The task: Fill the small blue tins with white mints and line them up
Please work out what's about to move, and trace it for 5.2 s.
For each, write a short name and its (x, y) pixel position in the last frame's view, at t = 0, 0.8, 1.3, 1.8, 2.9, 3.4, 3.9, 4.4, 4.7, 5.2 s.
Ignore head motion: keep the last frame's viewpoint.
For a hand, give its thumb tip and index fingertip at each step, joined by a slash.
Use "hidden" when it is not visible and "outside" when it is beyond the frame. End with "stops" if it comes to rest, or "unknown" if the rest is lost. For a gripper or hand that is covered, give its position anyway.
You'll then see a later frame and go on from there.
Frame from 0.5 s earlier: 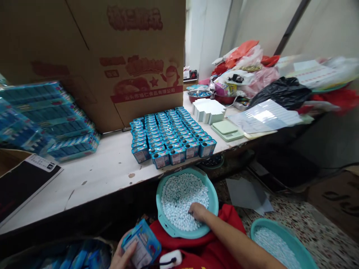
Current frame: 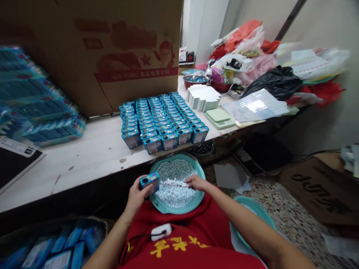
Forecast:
long metal scoop: (175, 182) (173, 176) (178, 177) (179, 191) (179, 178) (180, 191) (173, 178) (180, 175) (179, 193) (175, 182)
small blue tin: (150, 183) (166, 180) (155, 181) (153, 180) (157, 181) (153, 180) (162, 181) (156, 182) stops
left hand: (151, 185)/(147, 177) (167, 184)/(167, 175) (158, 184)/(153, 176) (156, 183)/(151, 175) (159, 185)/(154, 177) (156, 184)/(151, 177) (163, 184)/(161, 176) (157, 186)/(154, 179) stops
right hand: (189, 187)/(188, 190) (182, 174)/(180, 174) (189, 178)/(184, 178) (186, 192)/(181, 192) (190, 178)/(185, 177) (188, 193)/(181, 193) (183, 177)/(179, 181) (189, 175)/(183, 175) (184, 194)/(180, 195) (187, 187)/(179, 186)

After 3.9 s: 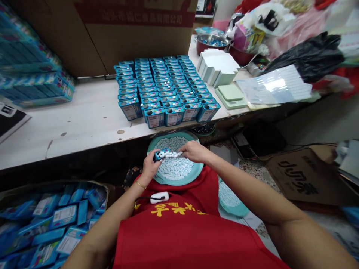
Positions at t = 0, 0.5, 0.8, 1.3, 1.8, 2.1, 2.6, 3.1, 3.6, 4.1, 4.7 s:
long metal scoop: (174, 154) (179, 152) (175, 167) (174, 157) (169, 154) (180, 152) (178, 153) (177, 155) (174, 165) (182, 158) (174, 170)
small blue tin: (161, 155) (155, 156) (152, 157) (153, 156) (158, 157) (150, 155) (131, 115) stops
small blue tin: hidden hidden hidden hidden hidden hidden hidden hidden (77, 239) (87, 229) (128, 185)
left hand: (162, 159)/(161, 151) (157, 160)/(153, 153) (155, 160)/(150, 152) (156, 159)/(152, 152) (159, 161)/(158, 152) (150, 161)/(147, 152) (131, 120)/(124, 111) (70, 231)/(56, 234) (82, 228)/(72, 231) (88, 227)/(79, 222) (121, 187)/(121, 180)
right hand: (185, 154)/(180, 158) (189, 153)/(183, 152) (180, 169)/(177, 169) (186, 163)/(178, 162) (179, 153)/(177, 155) (193, 155)/(185, 157) unknown

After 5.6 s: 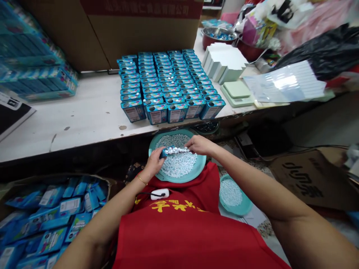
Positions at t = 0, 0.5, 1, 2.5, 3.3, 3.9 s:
long metal scoop: (178, 150) (183, 146) (179, 165) (178, 166) (175, 152) (175, 158)
small blue tin: (164, 152) (158, 150) (154, 151) (154, 151) (166, 154) (156, 155)
left hand: (164, 158)/(167, 148) (156, 156)/(155, 147) (154, 156)/(151, 147) (154, 157)/(151, 148) (161, 159)/(163, 150) (154, 160)/(152, 151)
right hand: (190, 149)/(185, 153) (194, 148)/(189, 147) (185, 167)/(180, 167) (183, 169)/(178, 169) (181, 150)/(180, 151) (185, 160)/(182, 160)

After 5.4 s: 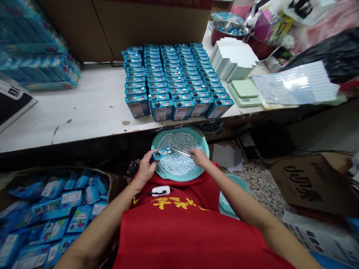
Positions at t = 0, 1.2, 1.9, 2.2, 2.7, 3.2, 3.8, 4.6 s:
long metal scoop: (181, 152) (191, 152) (182, 162) (174, 163) (178, 158) (178, 161) (181, 157) (179, 163)
small blue tin: (162, 154) (167, 151) (137, 111) (141, 109) stops
small blue tin: hidden hidden hidden hidden hidden (76, 224) (118, 204) (149, 159)
left hand: (157, 160)/(158, 151) (158, 159)/(163, 148) (136, 117)/(128, 105) (138, 118)/(129, 104) (78, 208)/(72, 203) (97, 223)/(92, 215) (106, 206)/(112, 192) (145, 161)/(144, 155)
right hand: (193, 154)/(188, 154) (204, 156)/(195, 154) (192, 165)/(185, 166) (182, 167)/(177, 169) (182, 165)/(183, 158) (182, 168)/(183, 161) (188, 162)/(185, 158) (185, 165)/(179, 164)

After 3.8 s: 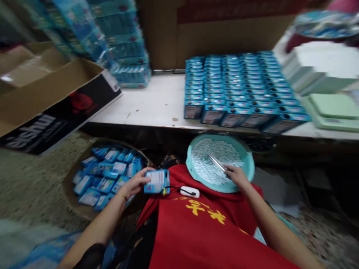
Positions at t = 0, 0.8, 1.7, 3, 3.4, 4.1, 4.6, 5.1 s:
long metal scoop: (218, 164) (214, 170) (223, 152) (216, 169) (223, 154) (224, 156) (214, 170) (222, 155)
small blue tin: (157, 182) (191, 154) (203, 151) (199, 148) (200, 150) (200, 150) (200, 148) (199, 151)
left hand: (150, 179)/(154, 170) (188, 154)/(186, 149) (203, 156)/(204, 149) (195, 152)/(193, 145) (200, 155)/(200, 147) (196, 154)/(194, 147) (196, 153)/(194, 146) (200, 155)/(201, 148)
right hand: (225, 171)/(222, 167) (220, 174)/(213, 170) (239, 154)/(232, 156) (226, 173)/(219, 173) (240, 160)/(232, 162) (236, 163)/(229, 160) (224, 175)/(216, 172) (237, 161)/(230, 164)

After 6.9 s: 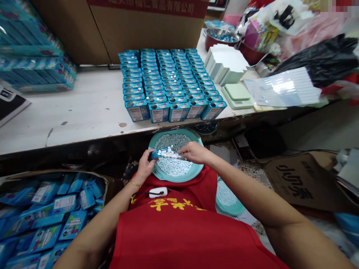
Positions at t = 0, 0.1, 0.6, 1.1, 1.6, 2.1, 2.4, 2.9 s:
long metal scoop: (171, 155) (173, 155) (185, 152) (188, 156) (178, 157) (173, 166) (173, 168) (177, 156)
small blue tin: (156, 154) (157, 154) (162, 152) (140, 130) (140, 119) stops
small blue tin: hidden hidden hidden hidden hidden (82, 204) (84, 199) (75, 202)
left hand: (157, 159)/(155, 151) (157, 159)/(156, 152) (153, 158)/(155, 151) (140, 138)/(135, 130) (115, 136)/(107, 129) (85, 216)/(79, 211) (98, 200)/(82, 196) (78, 207)/(70, 198)
right hand: (184, 156)/(180, 159) (183, 154)/(180, 159) (198, 156)/(189, 156) (196, 160)/(190, 159) (184, 162)/(177, 160) (181, 167)/(179, 169) (180, 170)/(178, 170) (184, 162)/(181, 161)

